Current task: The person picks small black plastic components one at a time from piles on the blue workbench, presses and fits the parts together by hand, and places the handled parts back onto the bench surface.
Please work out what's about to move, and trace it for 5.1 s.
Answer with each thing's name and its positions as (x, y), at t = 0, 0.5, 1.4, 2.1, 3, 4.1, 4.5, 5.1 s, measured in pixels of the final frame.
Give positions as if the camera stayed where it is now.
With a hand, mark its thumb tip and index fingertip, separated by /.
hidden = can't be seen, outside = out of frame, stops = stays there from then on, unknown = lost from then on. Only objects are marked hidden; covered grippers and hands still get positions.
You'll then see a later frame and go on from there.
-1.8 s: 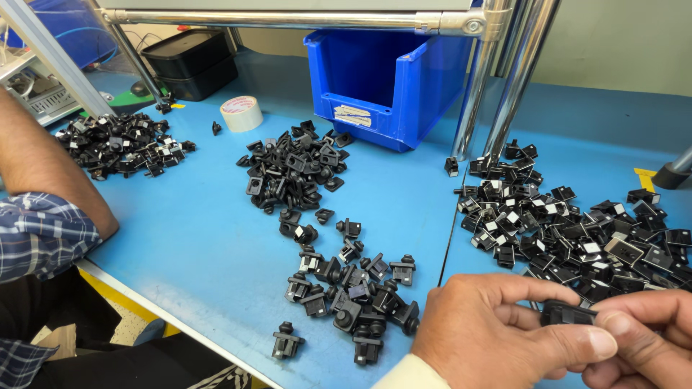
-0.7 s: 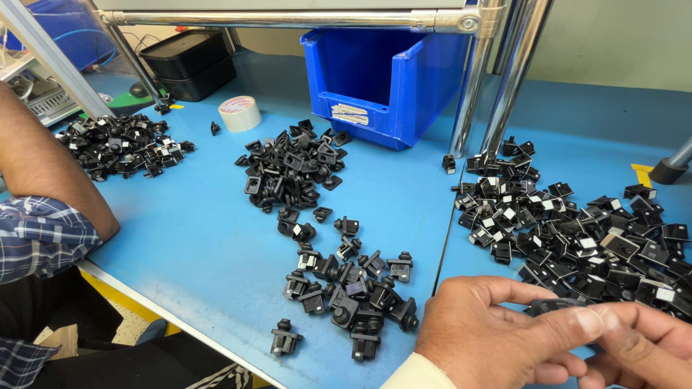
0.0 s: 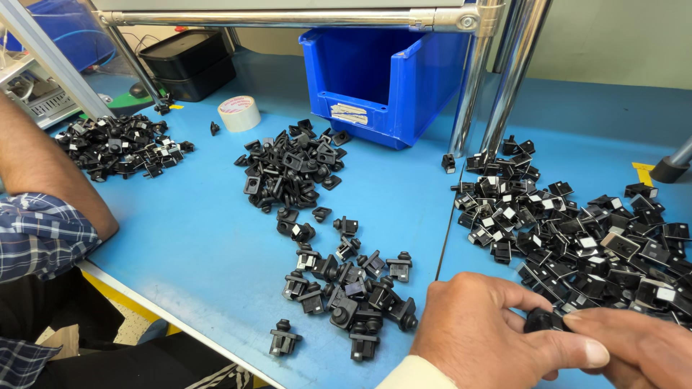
black plastic clip with rubber cap: (548, 323) (556, 325) (563, 308) (542, 294) (516, 287) (509, 316) (506, 308) (529, 297)
left hand: (594, 356)/(551, 330) (602, 364)/(544, 324) (569, 313)/(561, 289) (549, 309)/(530, 276) (534, 302)/(527, 264) (543, 342)/(524, 288) (528, 319)/(510, 289) (531, 304)/(526, 282)
right hand: (594, 346)/(584, 326) (602, 344)/(580, 317) (591, 334)/(591, 291) (588, 316)/(581, 278) (583, 306)/(578, 279) (553, 304)/(555, 305) (560, 309)/(554, 290) (573, 316)/(571, 294)

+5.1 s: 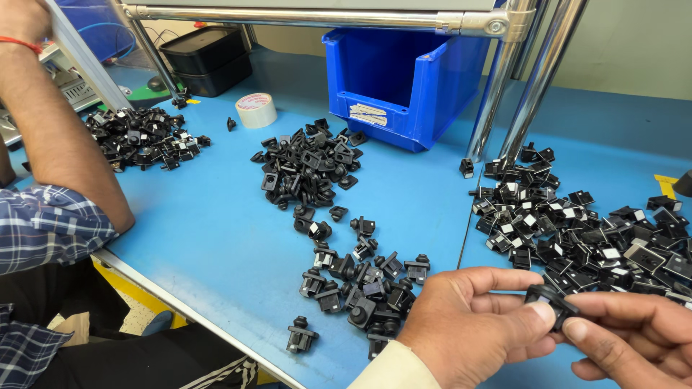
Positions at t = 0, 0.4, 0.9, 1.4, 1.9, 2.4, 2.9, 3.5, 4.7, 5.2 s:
black plastic clip with rubber cap: (551, 305) (547, 310) (438, 275) (370, 253) stops
black rubber cap: hidden hidden hidden hidden hidden (385, 252) (470, 297) (526, 366) (518, 350) (507, 351)
black plastic clip with white square: hidden hidden hidden hidden hidden hidden (584, 222) (559, 361) (543, 348) (526, 357)
left hand: (546, 313)/(540, 291) (530, 302)/(534, 287) (416, 246)/(412, 229) (309, 233)/(309, 221) (341, 226)/(331, 207) (378, 255)/(382, 239) (465, 300)/(458, 283) (509, 362)/(515, 348) (515, 355)/(499, 350) (505, 367)/(482, 356)
right hand: (583, 327)/(582, 305) (579, 335)/(576, 311) (540, 350)/(544, 332) outside/(522, 384) outside (564, 310)/(564, 290) (585, 236)/(592, 214) (559, 376)/(559, 342) (550, 362)/(556, 338) (531, 369)/(537, 344)

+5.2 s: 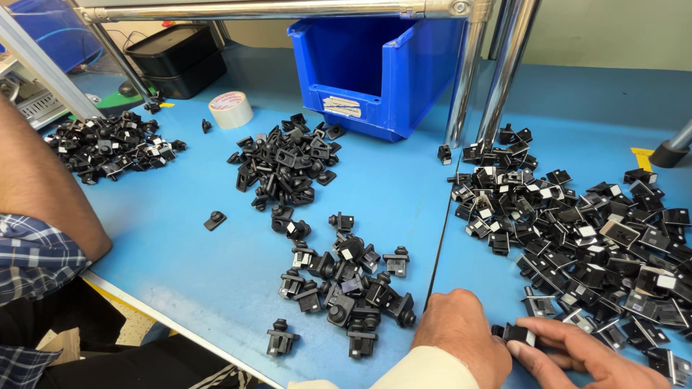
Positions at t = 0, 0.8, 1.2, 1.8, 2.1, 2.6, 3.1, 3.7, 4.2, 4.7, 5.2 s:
black rubber cap: (498, 333) (500, 337) (492, 333) (489, 325) (489, 322) (495, 314) (506, 308) (494, 296) (497, 304) (501, 305) (505, 307)
black plastic clip with white square: (519, 336) (517, 345) (508, 334) (503, 320) (505, 319) (511, 313) (522, 307) (516, 304) (517, 305) (522, 303) (526, 301)
left hand: (496, 349)/(475, 340) (491, 331)/(481, 339) (510, 363)/(469, 357) (514, 355)/(476, 363) (493, 334)/(482, 357) (501, 331)/(485, 330) (509, 327)/(506, 292) (504, 298)/(495, 290) (508, 304)/(497, 297) (514, 302)/(515, 302) (518, 307)/(501, 303)
right hand: (525, 348)/(529, 323) (515, 355)/(513, 326) (517, 346)/(513, 320) (512, 327)/(508, 313) (506, 328)/(500, 307) (516, 321)/(510, 300) (530, 309)/(527, 291) (525, 318)/(528, 282) (535, 316)/(534, 293) (545, 311)/(531, 317) (552, 299)/(521, 315)

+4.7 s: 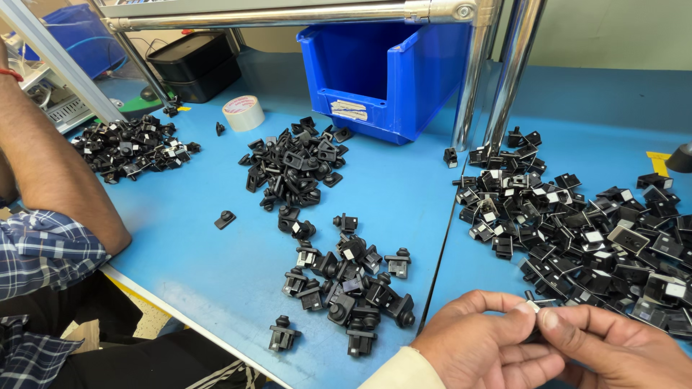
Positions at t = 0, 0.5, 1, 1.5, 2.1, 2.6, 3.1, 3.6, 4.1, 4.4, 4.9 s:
black rubber cap: (509, 311) (514, 313) (525, 319) (517, 313) (523, 326) (534, 351) (541, 352) (541, 347) (540, 331) (541, 328) (551, 346)
black plastic clip with white square: (532, 310) (536, 308) (537, 314) (533, 308) (536, 325) (552, 349) (556, 358) (553, 353) (555, 336) (557, 337) (561, 351)
left hand: (522, 308)/(524, 308) (526, 313)/(510, 309) (548, 329)/(533, 319) (530, 312)/(530, 317) (547, 341)/(529, 323) (559, 374)/(525, 349) outside/(525, 330) (570, 375)/(532, 339) (571, 347)/(534, 330) (555, 341)/(548, 324) (578, 366)/(560, 342)
right hand: (557, 319)/(542, 324) (564, 307)/(531, 322) (564, 313)/(547, 318) (576, 310)/(545, 322) (579, 329)/(556, 339) (569, 333)/(558, 346) (570, 345)/(569, 347) (569, 334)/(565, 347) (577, 345)/(566, 351) (582, 343)/(569, 355) (586, 356)/(580, 374)

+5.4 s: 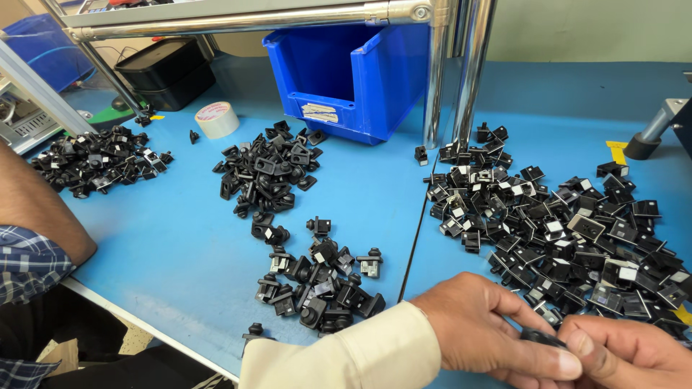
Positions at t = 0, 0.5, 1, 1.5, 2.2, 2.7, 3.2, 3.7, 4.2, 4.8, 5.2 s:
black rubber cap: (542, 340) (556, 339) (581, 332) (594, 335) (603, 284) (602, 298) (558, 320) (590, 336) (599, 342) (589, 333) (588, 335)
black plastic clip with white square: (552, 345) (564, 344) (607, 345) (626, 352) (616, 290) (615, 301) (607, 323) (599, 342) (611, 347) (600, 338) (597, 339)
left hand: (567, 362)/(540, 336) (586, 362)/(559, 341) (592, 344)/(563, 335) (603, 350)/(573, 342) (632, 296)/(598, 282) (646, 313)/(587, 303) (599, 327)/(558, 322) (632, 366)/(570, 334) (623, 364)/(569, 341) (641, 359)/(558, 334) (628, 358)/(556, 333)
right hand: (573, 339)/(561, 359) (592, 347)/(600, 365) (617, 329)/(616, 346) (628, 324)/(624, 337) (640, 316)/(631, 324) (639, 309)/(628, 314) (643, 324)/(623, 328) (629, 343)/(628, 341) (624, 333)/(629, 340) (634, 337)/(626, 346) (641, 330)/(621, 341)

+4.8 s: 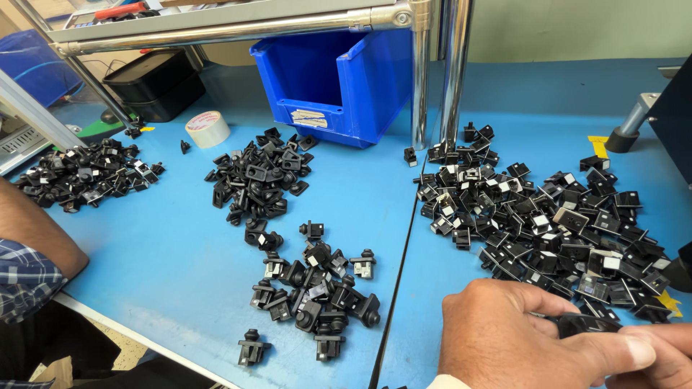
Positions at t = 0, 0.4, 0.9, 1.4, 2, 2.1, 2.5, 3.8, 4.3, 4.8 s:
black rubber cap: (584, 325) (583, 327) (573, 295) (594, 310) (598, 308) (601, 313) (596, 318) (594, 298) (599, 290) (598, 290)
black plastic clip with white square: (595, 330) (591, 330) (581, 298) (603, 315) (609, 315) (613, 320) (610, 324) (594, 306) (592, 310) (588, 308)
left hand: (632, 347)/(553, 327) (619, 347)/(550, 326) (586, 294)/(548, 300) (642, 342)/(569, 301) (643, 354)/(587, 295) (643, 358)/(589, 294) (645, 358)/(581, 301) (611, 316)/(583, 293) (608, 331)/(592, 270) (602, 329)/(592, 268)
right hand: (628, 327)/(621, 337) (634, 320)/(616, 332) (649, 305)/(615, 320) (645, 309)/(631, 300) (666, 317)/(651, 297) (652, 319)/(634, 303) (643, 316)/(638, 319) (642, 317)/(631, 318) (641, 321)/(631, 304) (637, 326)/(634, 299)

